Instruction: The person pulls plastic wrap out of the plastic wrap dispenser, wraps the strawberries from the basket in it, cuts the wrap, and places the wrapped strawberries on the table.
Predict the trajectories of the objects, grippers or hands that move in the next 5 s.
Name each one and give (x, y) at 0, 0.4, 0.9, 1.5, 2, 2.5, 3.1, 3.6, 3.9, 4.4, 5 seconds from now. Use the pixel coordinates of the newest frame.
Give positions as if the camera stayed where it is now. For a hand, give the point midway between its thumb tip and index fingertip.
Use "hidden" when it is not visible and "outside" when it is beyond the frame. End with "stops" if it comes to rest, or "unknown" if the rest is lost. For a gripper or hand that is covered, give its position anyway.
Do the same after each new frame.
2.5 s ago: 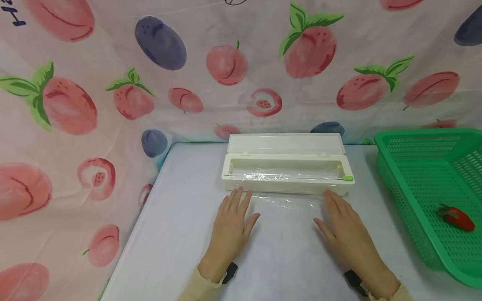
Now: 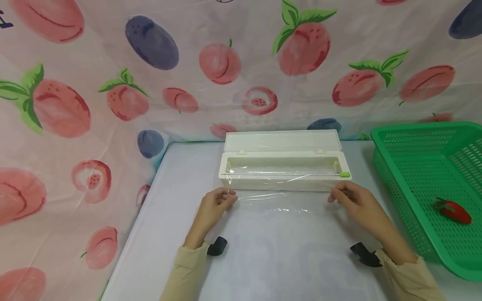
clear plastic wrap sheet: (283, 197) (283, 193) (283, 173) (284, 161) (288, 158) (289, 160) (294, 162) (297, 166) (297, 166) (298, 166) (296, 175)
left hand: (237, 196) (233, 186) (233, 165) (224, 146) (223, 149) (218, 148) (221, 147) (219, 149) (216, 148) (213, 151) (213, 164)
right hand: (331, 194) (340, 181) (338, 165) (344, 151) (350, 146) (356, 146) (365, 156) (368, 159) (371, 157) (375, 155) (372, 167)

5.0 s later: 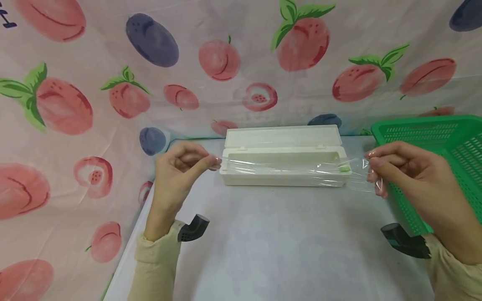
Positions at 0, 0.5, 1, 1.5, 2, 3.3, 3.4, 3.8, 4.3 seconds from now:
clear plastic wrap sheet: (295, 170) (291, 184) (290, 200) (288, 211) (287, 216) (286, 220) stops
left hand: (213, 159) (216, 181) (219, 200) (232, 221) (243, 236) (241, 237) (241, 236) (242, 233) (241, 232)
right hand: (371, 161) (365, 184) (360, 201) (353, 220) (342, 238) (336, 247) stops

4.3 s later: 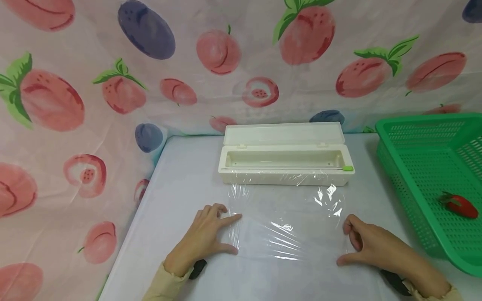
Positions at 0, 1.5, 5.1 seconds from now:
right hand: (342, 248) (365, 207) unknown

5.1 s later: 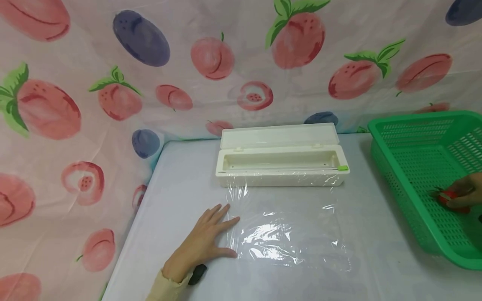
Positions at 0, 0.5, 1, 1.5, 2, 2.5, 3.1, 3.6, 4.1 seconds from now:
red strawberry: hidden hidden (448, 173) (432, 166) (400, 173) (370, 183) (333, 199) (311, 215) (294, 228)

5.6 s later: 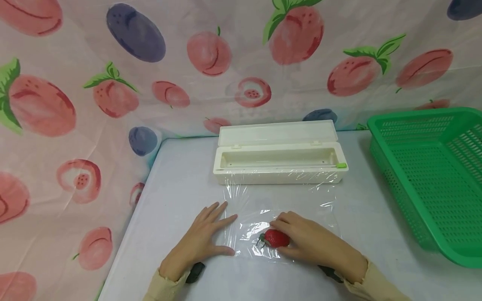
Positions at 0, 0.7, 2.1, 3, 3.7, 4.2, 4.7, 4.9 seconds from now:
right hand: (276, 238) (300, 234) (324, 249) (325, 253) (327, 265) (330, 266) stops

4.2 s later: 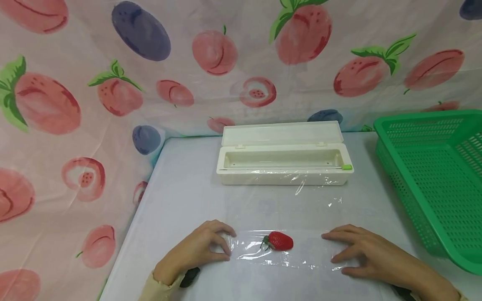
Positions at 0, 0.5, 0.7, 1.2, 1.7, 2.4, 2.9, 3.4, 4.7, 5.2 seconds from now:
clear plastic wrap sheet: (285, 223) (285, 224) (285, 224) (285, 223) (283, 219) (283, 213) (282, 211) stops
red strawberry: (280, 241) (280, 241) (280, 241) (280, 241) (281, 235) (280, 227) (280, 221) (280, 219) stops
left hand: (231, 257) (230, 257) (230, 257) (230, 257) (230, 244) (231, 221) (233, 212) stops
right hand: (333, 269) (334, 271) (336, 269) (338, 262) (334, 243) (337, 225) (332, 213) stops

